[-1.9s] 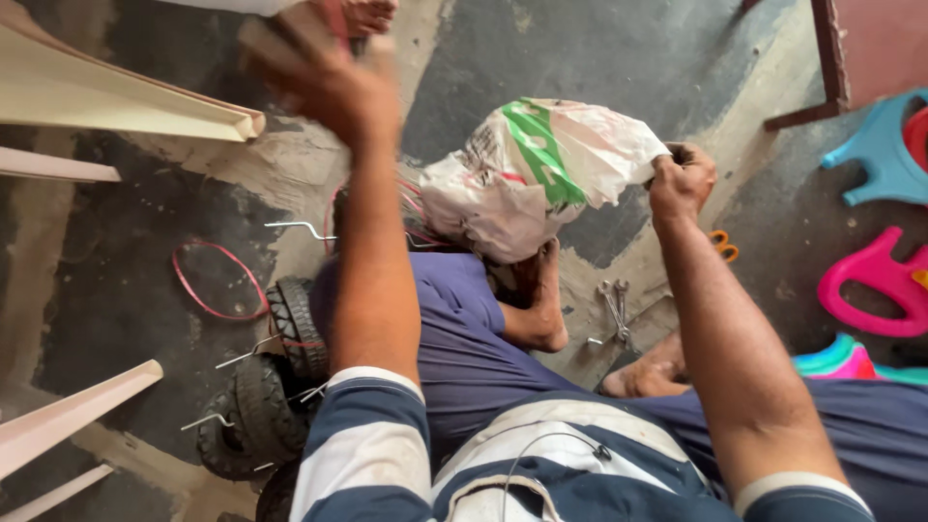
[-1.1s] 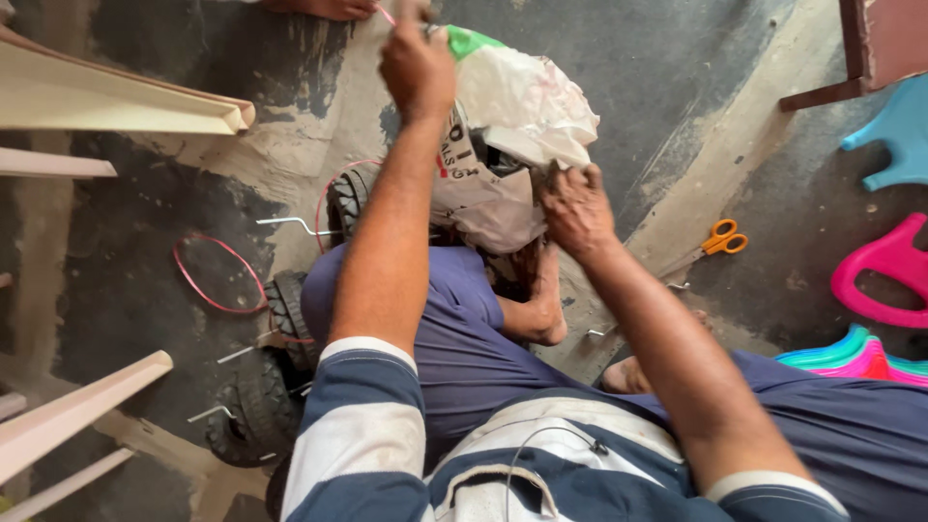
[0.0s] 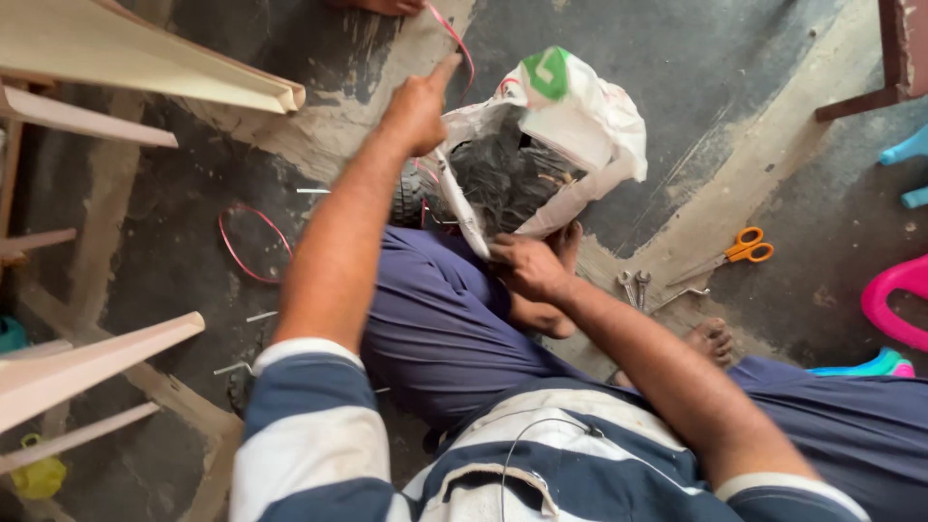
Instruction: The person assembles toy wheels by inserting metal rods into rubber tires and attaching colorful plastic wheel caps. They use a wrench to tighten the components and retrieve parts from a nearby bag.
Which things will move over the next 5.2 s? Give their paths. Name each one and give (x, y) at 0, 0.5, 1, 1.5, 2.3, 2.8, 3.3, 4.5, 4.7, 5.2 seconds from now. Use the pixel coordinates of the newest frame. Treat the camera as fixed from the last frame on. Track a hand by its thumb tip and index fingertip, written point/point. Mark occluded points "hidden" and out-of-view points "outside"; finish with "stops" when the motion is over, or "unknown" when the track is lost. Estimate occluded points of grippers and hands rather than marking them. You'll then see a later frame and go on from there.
white sack with green print: (544, 152) (545, 146) (518, 149) (535, 114) (521, 122) (543, 119) (546, 126) (517, 120) (534, 113) (537, 133)
left hand: (434, 125)/(457, 58) (510, 189)/(520, 183) (482, 171)/(488, 126) (434, 83)/(454, 59) (535, 118)/(524, 110) (552, 184)/(545, 150) (508, 181)/(510, 184) (494, 133)/(503, 117) (539, 76)/(518, 63) (530, 96)/(531, 86)
right hand: (503, 276)/(495, 260) (553, 232)/(559, 205) (533, 227)/(520, 204) (633, 79)/(637, 91) (553, 132)/(567, 125) (594, 142)/(588, 130) (607, 130)/(591, 121) (583, 155)/(586, 146) (588, 76)/(595, 71) (576, 135)/(581, 108)

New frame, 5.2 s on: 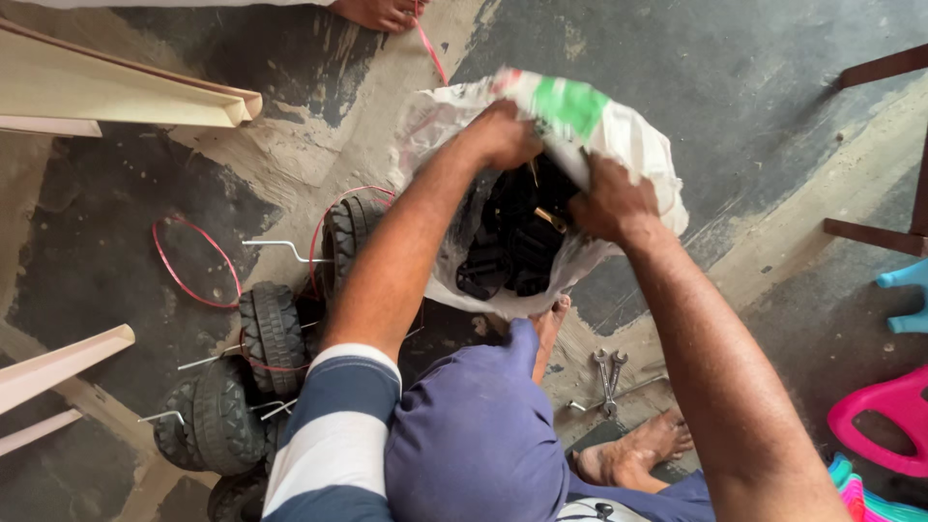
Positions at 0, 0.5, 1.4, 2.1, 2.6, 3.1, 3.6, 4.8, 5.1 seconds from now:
white sack with green print: (534, 188) (519, 188) (508, 204) (508, 204) (508, 204) (508, 198) (533, 192) (533, 214) (534, 215)
packet of white plastic bags: (568, 160) (547, 186) (498, 249) (308, 173) (337, 127) (354, 127) stops
left hand: (533, 147)/(537, 129) (570, 181)/(572, 162) (470, 239)/(472, 198) (293, 185)/(279, 182) (352, 150)/(304, 134) (523, 190)/(549, 174) (511, 115)/(567, 100) (460, 196)/(473, 188) (475, 177)/(476, 161)
right hand: (576, 205)/(588, 170) (585, 202)/(602, 172) (528, 313)/(541, 234) (556, 334)/(565, 308) (589, 221)/(589, 184) (570, 190)/(584, 151) (594, 227)/(612, 175) (581, 215)/(596, 202) (582, 226)/(590, 244)

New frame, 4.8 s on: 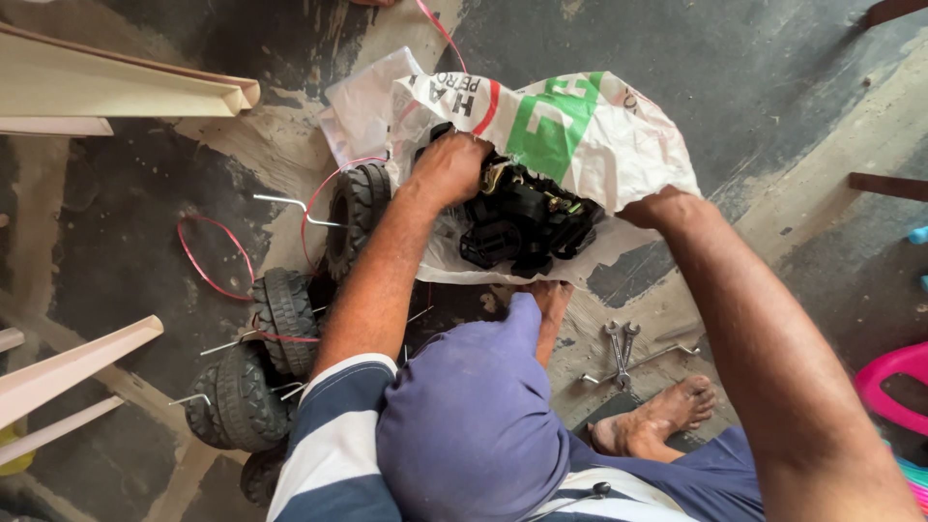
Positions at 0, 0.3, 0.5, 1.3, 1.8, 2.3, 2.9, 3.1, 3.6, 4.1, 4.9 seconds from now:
white sack with green print: (544, 174) (545, 174) (554, 164) (521, 207) stops
small brass metal fitting: hidden hidden (591, 194) (568, 389) (634, 510) (593, 463) (561, 321) (568, 273) hidden hidden hidden
left hand: (471, 166)/(483, 157) (483, 142)/(483, 127) (484, 147)/(486, 110) (332, 440)/(325, 434) outside/(623, 503) (575, 498)/(585, 458) (421, 306)/(415, 287) (412, 270)/(409, 255) (513, 217)/(515, 181) (479, 174)/(467, 152) (555, 338)/(557, 305)
right hand: (593, 171)/(609, 158) (594, 182)/(606, 202) (585, 205)/(582, 188) (601, 396)/(598, 366) (649, 513)/(664, 488) (613, 467)/(627, 445) (566, 321)/(575, 313) (578, 309)/(585, 290) (563, 335)/(577, 317) (566, 327)/(583, 312) (563, 324)/(577, 308)

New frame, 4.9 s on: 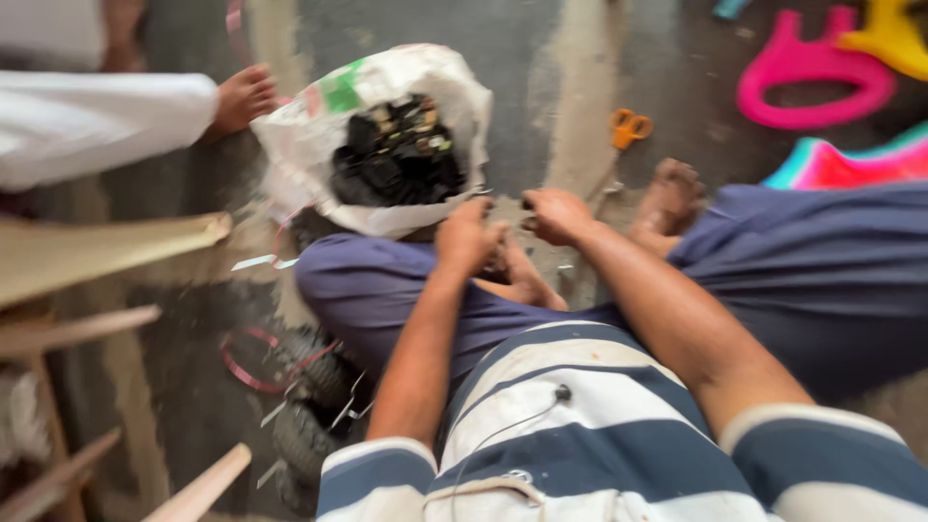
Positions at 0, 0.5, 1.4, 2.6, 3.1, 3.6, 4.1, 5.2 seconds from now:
left hand: (505, 226)/(490, 202) (486, 220)/(471, 204) (494, 229)/(490, 219) (579, 99)/(528, 47) (571, 113)/(504, 55) (570, 119)/(499, 74) (560, 127)/(492, 82) (560, 131)/(491, 92)
right hand: (524, 226)/(529, 209) (524, 245)/(514, 217) outside outside outside (872, 9)/(871, 17) outside outside

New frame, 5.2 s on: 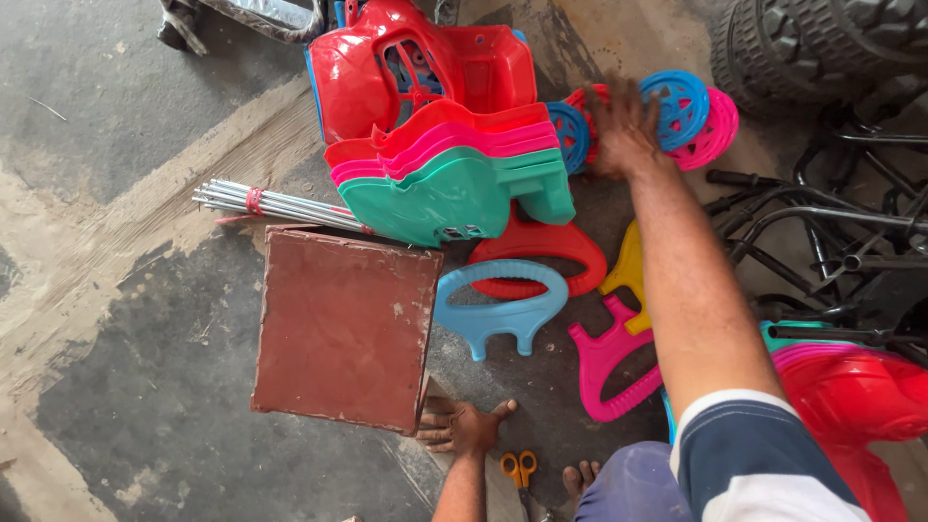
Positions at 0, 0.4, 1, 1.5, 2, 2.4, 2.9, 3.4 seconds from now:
red wheel cap: (590, 113) (598, 197) (645, 221) (553, 357) (581, 326) (556, 363) stops
teal wheel cap: (604, 194) (604, 194) (604, 194) (604, 194) (604, 194) (604, 199) (603, 204) (603, 219)
left hand: (513, 400)/(433, 407) (512, 397)/(426, 405) (512, 397)/(422, 406) (512, 395)/(420, 404) (511, 377)/(425, 372) (521, 374)/(437, 373) (514, 391)/(424, 389) (509, 398)/(424, 400)
right hand: (587, 182)/(591, 87) (614, 234)/(610, 161) (734, 233)/(620, 182) (570, 412)/(529, 339) (586, 364)/(571, 310) (561, 424)/(541, 332) (608, 240)/(621, 212) (576, 171)/(579, 153)

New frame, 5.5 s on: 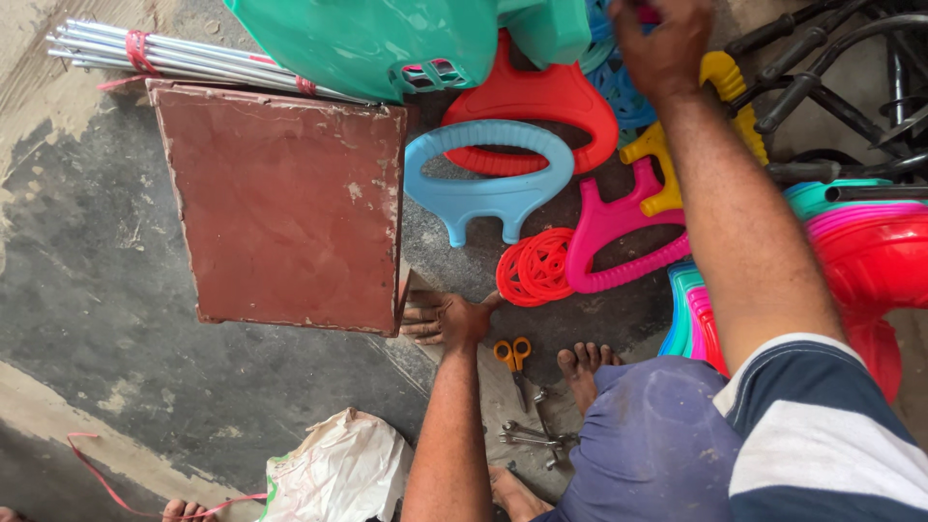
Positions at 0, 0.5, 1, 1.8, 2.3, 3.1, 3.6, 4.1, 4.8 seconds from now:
blue wheel cap: hidden hidden hidden hidden (646, 17) (615, 83) stops
pink wheel cap: (641, 12) (638, 8) (638, 8) (638, 8) (670, 31) (712, 34) (611, 148) (600, 180) (604, 192)
teal wheel cap: hidden (581, 43) (581, 43) (581, 43) (581, 43) (581, 43) (581, 43) (581, 43) outside

